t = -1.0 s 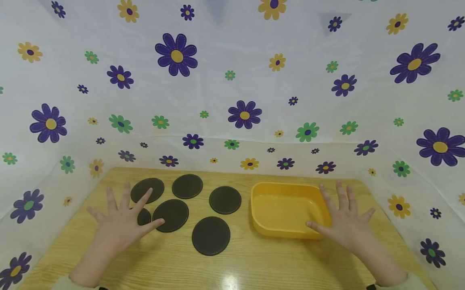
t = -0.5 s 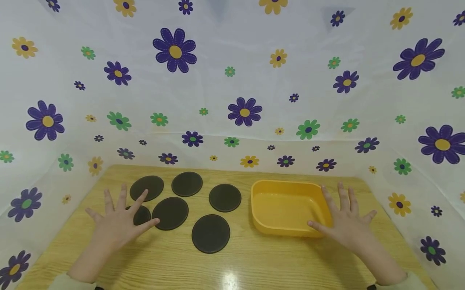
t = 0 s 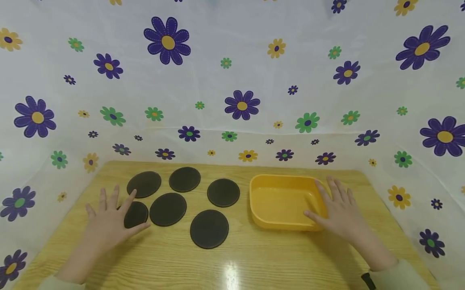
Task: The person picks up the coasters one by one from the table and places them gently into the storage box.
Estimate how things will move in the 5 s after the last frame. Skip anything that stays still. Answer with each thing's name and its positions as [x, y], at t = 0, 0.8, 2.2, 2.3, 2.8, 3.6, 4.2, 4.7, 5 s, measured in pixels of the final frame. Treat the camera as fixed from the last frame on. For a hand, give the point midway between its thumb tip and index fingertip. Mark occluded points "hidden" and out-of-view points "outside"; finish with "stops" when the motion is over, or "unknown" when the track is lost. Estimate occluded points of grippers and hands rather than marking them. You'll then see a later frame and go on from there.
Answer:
round black coaster: [131, 216] [131, 216] [129, 217] [129, 216] [143, 205] [188, 184] [232, 182] [267, 188] [274, 193]
left hand: [147, 204] [144, 218] [141, 215] [141, 213] [154, 202] [197, 184] [241, 184] [273, 190] [280, 196]

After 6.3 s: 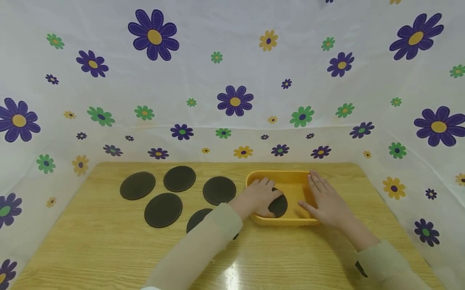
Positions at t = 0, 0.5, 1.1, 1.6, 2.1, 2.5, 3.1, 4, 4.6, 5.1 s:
round black coaster: [137, 185] [137, 185] [137, 185] [137, 185] [137, 185] [137, 185] [137, 185] [140, 184] [139, 184] [156, 179]
left hand: [278, 202] [265, 191] [220, 184] [180, 186] [157, 180] [152, 180] [154, 183] [154, 182] [154, 181] [172, 177]

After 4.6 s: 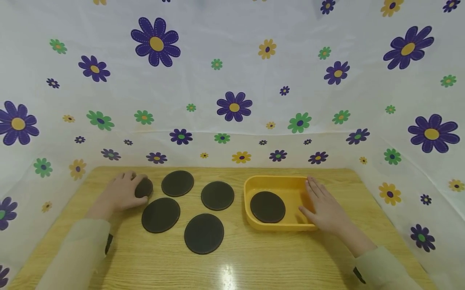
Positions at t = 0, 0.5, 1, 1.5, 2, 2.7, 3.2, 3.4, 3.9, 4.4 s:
round black coaster: [137, 188] [155, 183] [183, 181] [212, 183] [240, 185] [266, 196] [268, 203] stops
left hand: [152, 185] [171, 181] [196, 181] [223, 184] [251, 186] [276, 198] [279, 204] [279, 205] [277, 203] [262, 193]

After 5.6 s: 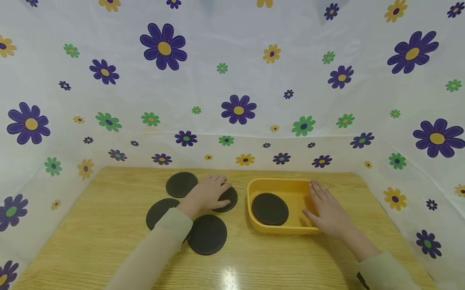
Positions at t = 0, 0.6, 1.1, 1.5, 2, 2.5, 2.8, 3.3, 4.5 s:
round black coaster: [221, 197] [221, 197] [219, 196] [222, 190] [236, 184] [257, 189] [269, 194] [272, 204] [269, 207]
left hand: [232, 192] [234, 196] [231, 196] [234, 190] [246, 186] [266, 190] [277, 195] [281, 205] [273, 202]

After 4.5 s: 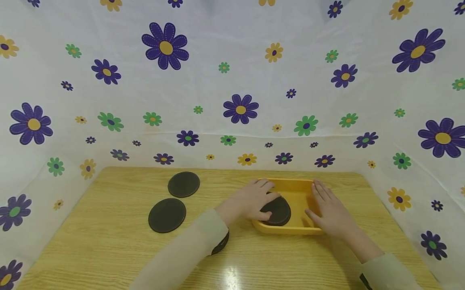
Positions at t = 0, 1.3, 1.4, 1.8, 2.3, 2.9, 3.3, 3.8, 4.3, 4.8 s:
round black coaster: [210, 234] [210, 234] [210, 234] [210, 234] [210, 234] [210, 230] [217, 214] [228, 195] [253, 186] [266, 192]
left hand: [275, 202] [228, 233] [226, 235] [226, 240] [226, 240] [225, 235] [232, 219] [242, 199] [265, 192] [278, 197]

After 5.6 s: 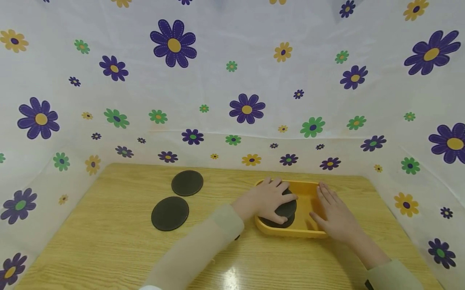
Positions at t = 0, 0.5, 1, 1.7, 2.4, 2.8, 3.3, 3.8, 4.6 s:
left hand: [292, 207] [291, 213] [290, 213] [286, 206] [256, 190] [237, 182] [216, 178] [205, 179] [201, 182]

